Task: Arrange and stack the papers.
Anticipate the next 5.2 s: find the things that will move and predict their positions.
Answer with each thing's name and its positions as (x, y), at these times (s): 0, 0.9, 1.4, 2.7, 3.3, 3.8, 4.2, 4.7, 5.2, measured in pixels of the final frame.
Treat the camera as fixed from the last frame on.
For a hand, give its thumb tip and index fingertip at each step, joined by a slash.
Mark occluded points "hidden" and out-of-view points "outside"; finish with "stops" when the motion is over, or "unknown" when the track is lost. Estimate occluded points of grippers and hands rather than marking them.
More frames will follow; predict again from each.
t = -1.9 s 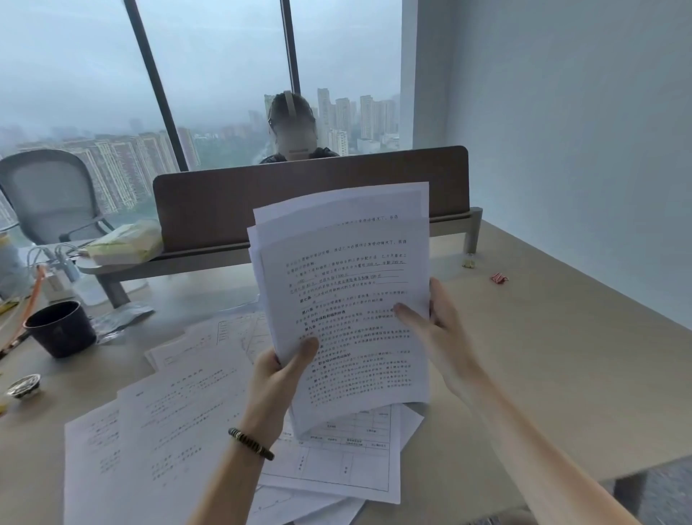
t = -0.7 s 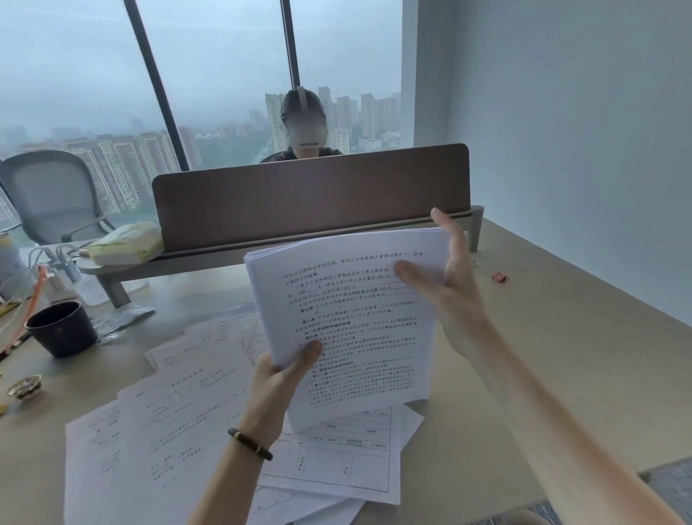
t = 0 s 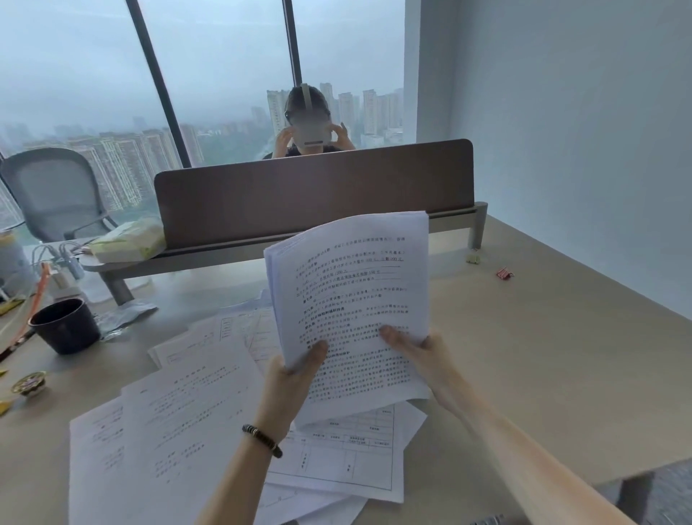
stack of printed papers: (349, 319) (268, 408) (276, 402) (303, 404) (261, 403) (264, 401) (288, 398) (300, 392) (310, 392)
bunch of printed form sheets: (346, 451) (357, 408) (357, 397) (375, 278) (355, 370) (354, 365) (379, 340) (400, 350) (402, 294)
left hand: (325, 347)/(327, 332) (228, 409)/(233, 413) (237, 402)/(243, 409) (268, 392)/(273, 399) (236, 401)/(239, 408) (245, 396)/(249, 406) (257, 393)/(261, 401) (272, 387)/(276, 395) (285, 381)/(288, 390)
right hand: (380, 333)/(378, 334) (357, 391)/(378, 359) (371, 379)/(380, 341) (422, 262)/(407, 256) (397, 354)/(393, 349) (391, 351)/(394, 351) (415, 327)/(423, 325) (438, 329)/(434, 325) (432, 252)/(426, 246)

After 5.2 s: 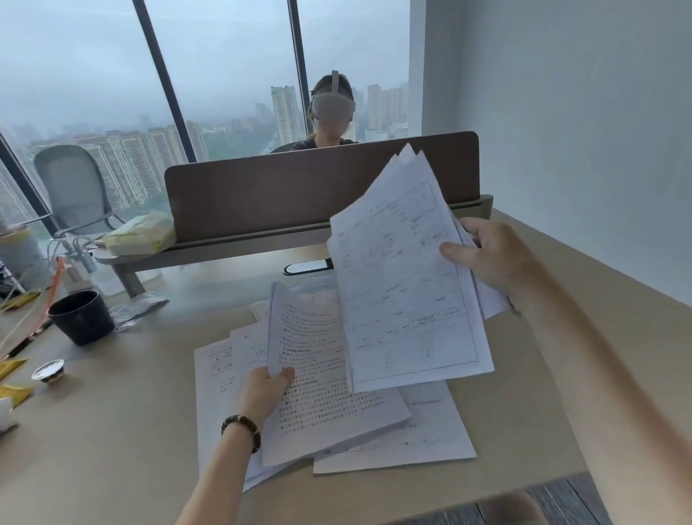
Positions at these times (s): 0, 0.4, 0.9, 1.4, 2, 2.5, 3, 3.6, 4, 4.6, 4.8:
stack of printed papers: (319, 379) (287, 352) (355, 364) (355, 323) (344, 312) (342, 314) (343, 317) (336, 316) (327, 344) (300, 375) (301, 374)
bunch of printed form sheets: (409, 279) (385, 318) (369, 364) (355, 323) (344, 312) hidden hidden hidden hidden hidden hidden
bunch of form and signature sheets: (422, 433) (422, 433) (422, 433) (422, 433) (422, 433) (422, 433) (422, 433) (422, 433) (422, 433) (394, 351) (392, 349)
left hand: (294, 369)/(298, 377) (292, 345)/(299, 348) (321, 361)/(323, 349) (319, 337)/(321, 328) (316, 340)/(316, 323) (319, 340)/(317, 322) (318, 344)/(317, 322) (312, 336)/(314, 328) (299, 357)/(300, 348) (264, 374)/(267, 380) (264, 374)/(267, 380)
right hand: (438, 241)/(432, 236) (431, 298)/(432, 293) (410, 350)/(398, 340) (407, 321)/(400, 308) (394, 332)/(395, 309) (389, 228)/(414, 158) (388, 260)/(422, 213) (382, 323)/(382, 301) (372, 321)/(374, 310) (405, 340)/(424, 325) (415, 327)/(431, 321)

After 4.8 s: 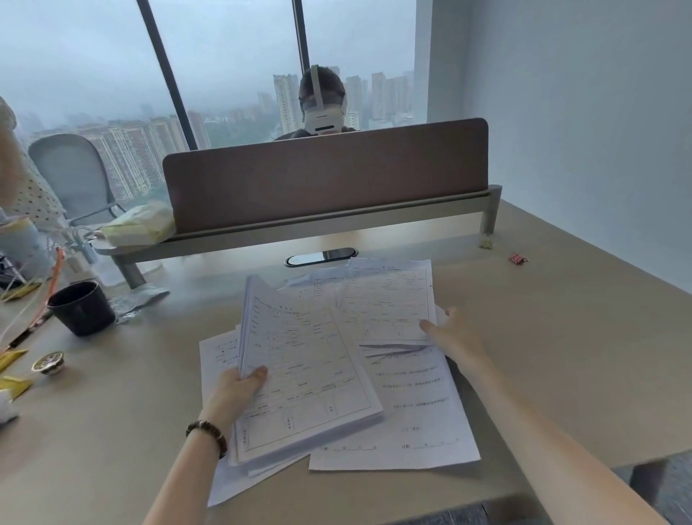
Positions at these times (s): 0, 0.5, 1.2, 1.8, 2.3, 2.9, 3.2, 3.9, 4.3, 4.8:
stack of printed papers: (303, 368) (304, 369) (305, 368) (299, 367) (287, 374) (288, 375) (291, 375) (305, 364) (283, 356) (282, 393)
bunch of form and signature sheets: (398, 346) (408, 337) (408, 303) (400, 325) (370, 338) (377, 334) (387, 334) (427, 314) (385, 274) (359, 344)
left hand: (266, 368)/(269, 374) (266, 369)/(268, 374) (267, 371)/(268, 377) (268, 371)/(270, 377) (268, 370)/(269, 377) (268, 370)/(272, 379) (268, 370)/(271, 377) (267, 369)/(273, 374) (262, 355)/(267, 357) (296, 335)/(300, 339)
right hand: (421, 321)/(437, 315) (443, 319)/(447, 329) (413, 270)/(410, 254) (439, 312)/(440, 313) (414, 329)/(419, 337) (419, 319)/(420, 313) (427, 321)/(432, 321) (451, 268)/(451, 256) (445, 226)/(438, 216) (411, 330)/(421, 302)

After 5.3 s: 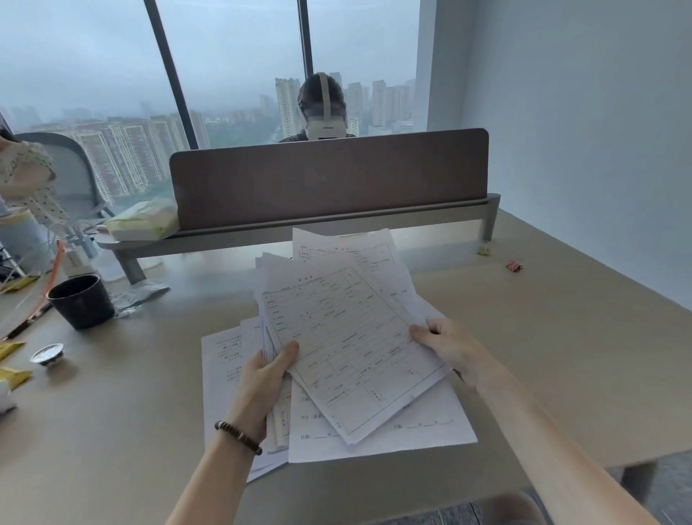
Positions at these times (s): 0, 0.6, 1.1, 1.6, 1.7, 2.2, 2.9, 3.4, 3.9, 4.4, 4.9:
stack of printed papers: (341, 352) (347, 344) (350, 344) (339, 293) (332, 280) (340, 303) (338, 304) (337, 307) (335, 308) (336, 314) (337, 315)
bunch of form and signature sheets: (355, 346) (363, 333) (353, 344) (339, 293) (332, 280) hidden hidden hidden hidden hidden hidden
left hand: (299, 344)/(304, 344) (308, 343)/(310, 335) (307, 352)/(308, 341) (299, 319)/(302, 308) (295, 314)/(301, 304) (305, 331)/(306, 321) (313, 326)/(307, 315) (310, 334)/(306, 320) stops
right hand: (408, 327)/(403, 337) (424, 326)/(410, 325) (403, 320)/(395, 319) (395, 300)/(401, 285) (398, 291)/(402, 276) (389, 310)/(392, 290) (390, 307)/(391, 292) (387, 329)/(386, 319) (390, 243)/(382, 190) (403, 235)/(401, 212) (402, 240)/(405, 205)

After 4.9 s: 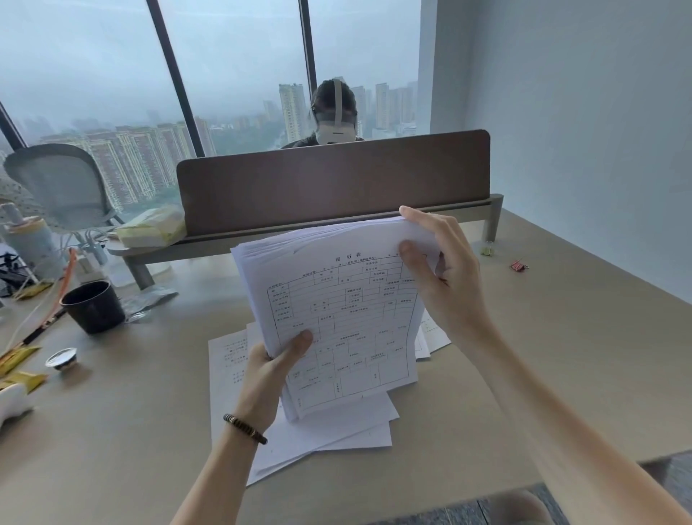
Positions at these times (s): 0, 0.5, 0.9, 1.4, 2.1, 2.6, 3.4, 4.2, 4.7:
stack of printed papers: (339, 316) (343, 310) (336, 307) (308, 366) (311, 365) (314, 374) stops
bunch of form and text sheets: (432, 336) (432, 336) (432, 336) (378, 316) (383, 318) (393, 308) (412, 284) (425, 324) (429, 348)
left hand: (309, 338)/(313, 320) (322, 345)/(320, 327) (303, 324)/(306, 332) (268, 367)/(274, 374) (273, 367)/(278, 377) (279, 369)/(281, 380) stops
right hand: (402, 242)/(405, 208) (377, 292)/(384, 280) (374, 298)/(373, 294) (385, 344)/(406, 331) (405, 328)/(428, 313) (407, 315)/(415, 306) (452, 256)/(442, 253) (462, 296)/(465, 312) (468, 347)/(470, 330)

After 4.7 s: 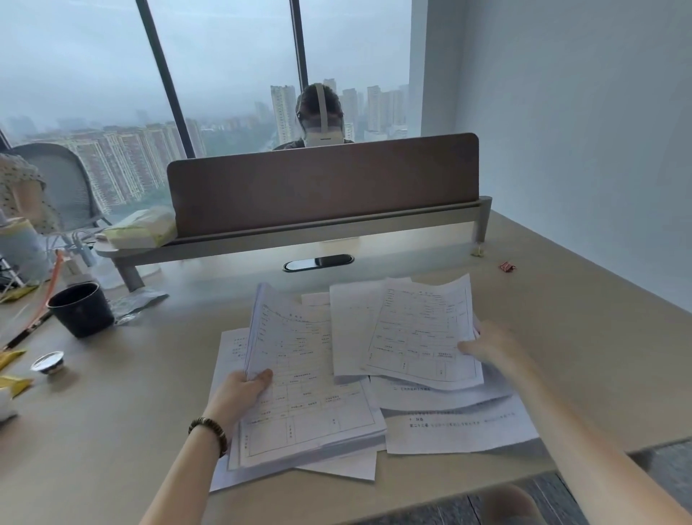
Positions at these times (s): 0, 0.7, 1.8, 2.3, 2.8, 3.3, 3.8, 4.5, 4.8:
stack of printed papers: (306, 377) (306, 375) (189, 313) (276, 335) (290, 341) (350, 325) (336, 284) (332, 303) (332, 306)
bunch of form and text sheets: (419, 346) (431, 313) (382, 258) (381, 270) (371, 307) (356, 320) (336, 284) (332, 303) (332, 306)
left hand: (271, 372)/(276, 381) (271, 371)/(275, 381) (160, 321)/(162, 325) (267, 330)/(273, 339) (300, 316)/(315, 326) (314, 331)/(320, 321) (297, 310)/(306, 306) (304, 331)/(307, 320) (306, 332)/(308, 317)
right hand: (458, 346)/(460, 329) (447, 276)/(448, 263) (422, 237)/(411, 211) (431, 253)/(418, 237) (417, 288)/(411, 275) (402, 309)/(393, 294) (396, 302)/(391, 287) (378, 317)/(389, 290) (382, 246)/(411, 183)

